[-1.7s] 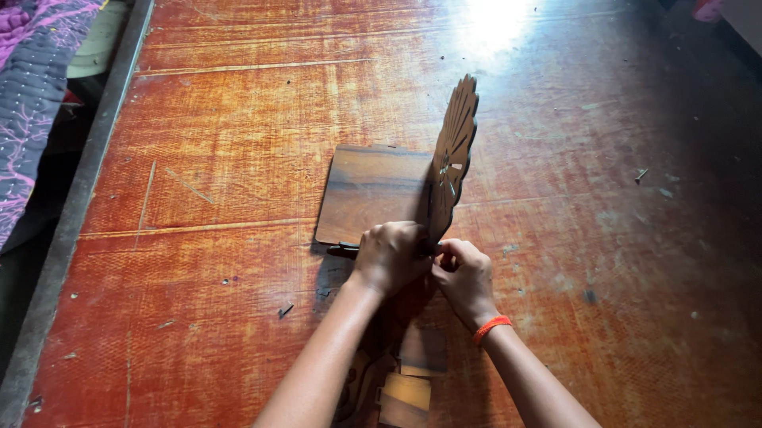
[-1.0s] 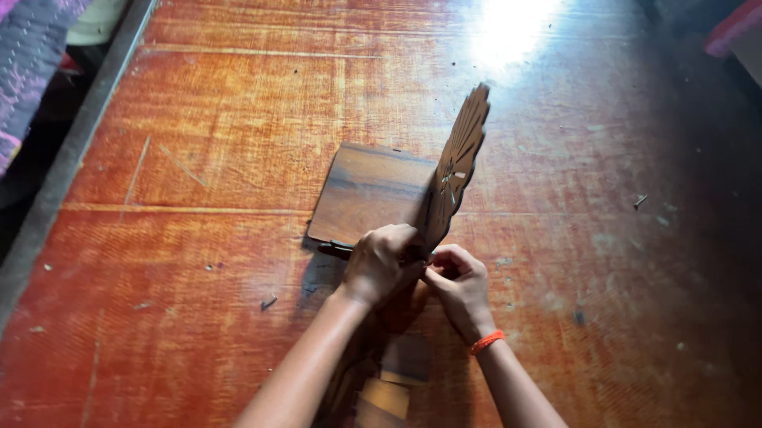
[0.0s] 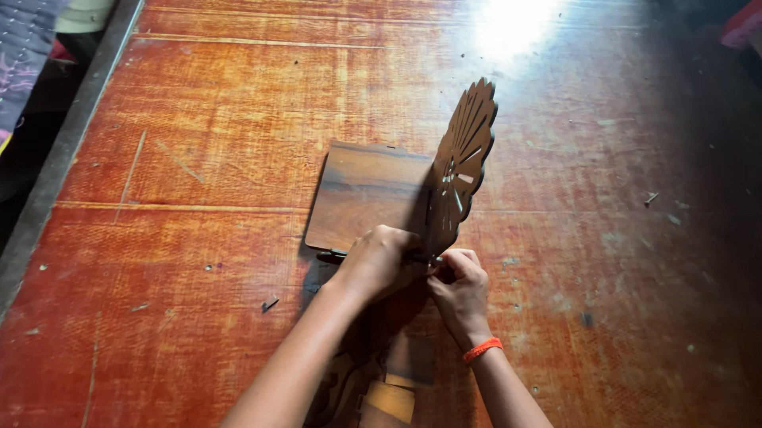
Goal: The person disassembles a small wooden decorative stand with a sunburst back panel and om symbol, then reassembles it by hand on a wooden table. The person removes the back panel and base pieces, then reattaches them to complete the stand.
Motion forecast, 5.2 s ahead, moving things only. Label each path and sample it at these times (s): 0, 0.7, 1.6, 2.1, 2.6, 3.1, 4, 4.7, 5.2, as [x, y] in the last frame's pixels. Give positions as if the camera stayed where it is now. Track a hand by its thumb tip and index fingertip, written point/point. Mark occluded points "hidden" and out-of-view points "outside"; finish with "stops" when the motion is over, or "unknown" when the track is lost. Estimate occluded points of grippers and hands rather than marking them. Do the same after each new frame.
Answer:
wooden stand with sunburst om back panel and base: [426, 193] [421, 200] [424, 199] [425, 203] [426, 203] [430, 198] [411, 199] [412, 200] [406, 197]
carved wooden side panel with om cutout: [338, 258] [336, 263] [389, 268] [396, 275] [398, 279] [391, 269] [474, 241] [543, 227] [518, 294]
small wooden bracket piece: hidden hidden [435, 276] [435, 278] [434, 278] [440, 268] [483, 202] stops
left hand: [418, 265]/[422, 248] [403, 265]/[406, 259] [345, 270]/[356, 254] [369, 275]/[365, 264] [372, 274]/[363, 267] [341, 272]/[351, 246] [413, 288]/[398, 248] [438, 299]/[415, 240] [436, 300]/[413, 243]
right hand: [431, 273]/[440, 264] [419, 283]/[430, 274] [411, 280]/[431, 267] [396, 281]/[431, 279] [391, 281]/[428, 277] [434, 272]/[445, 265] [459, 251]/[471, 229] [521, 232]/[530, 233] [511, 242]/[548, 235]

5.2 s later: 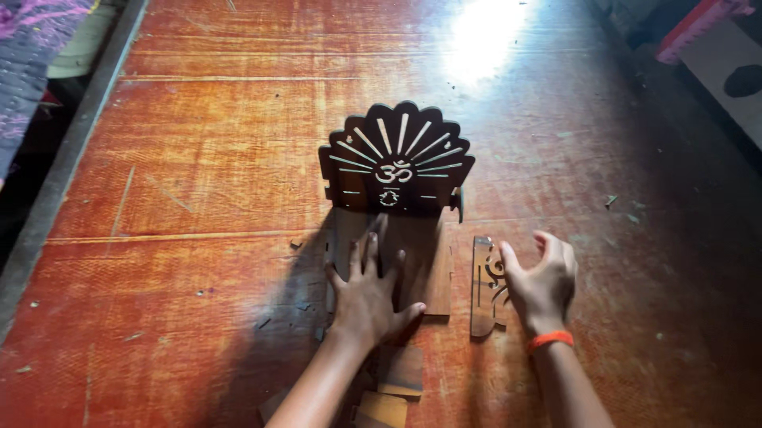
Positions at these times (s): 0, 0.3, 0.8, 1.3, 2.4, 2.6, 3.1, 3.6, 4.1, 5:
wooden stand with sunburst om back panel and base: [391, 209] [390, 211] [389, 209] [389, 211] [395, 215] [391, 216] [394, 214] [396, 210] [401, 171] [421, 197]
small wooden bracket piece: [460, 204] [456, 203] [457, 200] [503, 238] [498, 267] stops
left hand: [424, 306]/[400, 252] [425, 307]/[401, 255] [426, 303]/[403, 253] [426, 305]/[402, 252] [361, 300]/[337, 267] [338, 282]/[325, 261] [335, 265]/[326, 260] [365, 273]/[329, 251] [367, 268]/[318, 232] [346, 285]/[364, 267]
right hand: [493, 246]/[527, 237] [450, 197]/[454, 184] [463, 193]/[453, 186] [477, 240]/[497, 222] [450, 294]/[454, 272] [447, 298]/[448, 276] [474, 286]/[484, 268] [491, 293]/[526, 274] [426, 281]/[445, 260] [446, 259]/[479, 232]

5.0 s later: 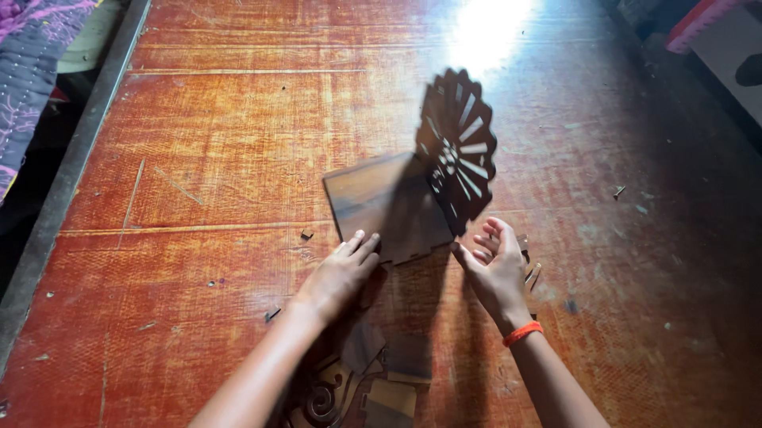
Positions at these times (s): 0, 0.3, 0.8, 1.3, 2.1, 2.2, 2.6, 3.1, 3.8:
wooden stand with sunburst om back panel and base: [429, 184] [435, 190] [408, 194] [408, 166] [396, 171] [397, 173] [398, 180] [400, 189] [400, 198]
left hand: [354, 271]/[372, 253] [390, 271]/[397, 230] [405, 240]/[406, 228] [363, 229]/[374, 236] [363, 251]/[349, 225] [363, 251]/[351, 226] [364, 254]/[350, 231] [365, 254]/[350, 230] [358, 258]/[339, 232]
right hand: [454, 244]/[487, 219] [427, 254]/[437, 230] [446, 257]/[446, 239] [492, 214]/[486, 196] [452, 239]/[454, 225] [450, 240]/[451, 228] [446, 245]/[446, 236] [442, 249]/[444, 240] [435, 253]/[445, 240]

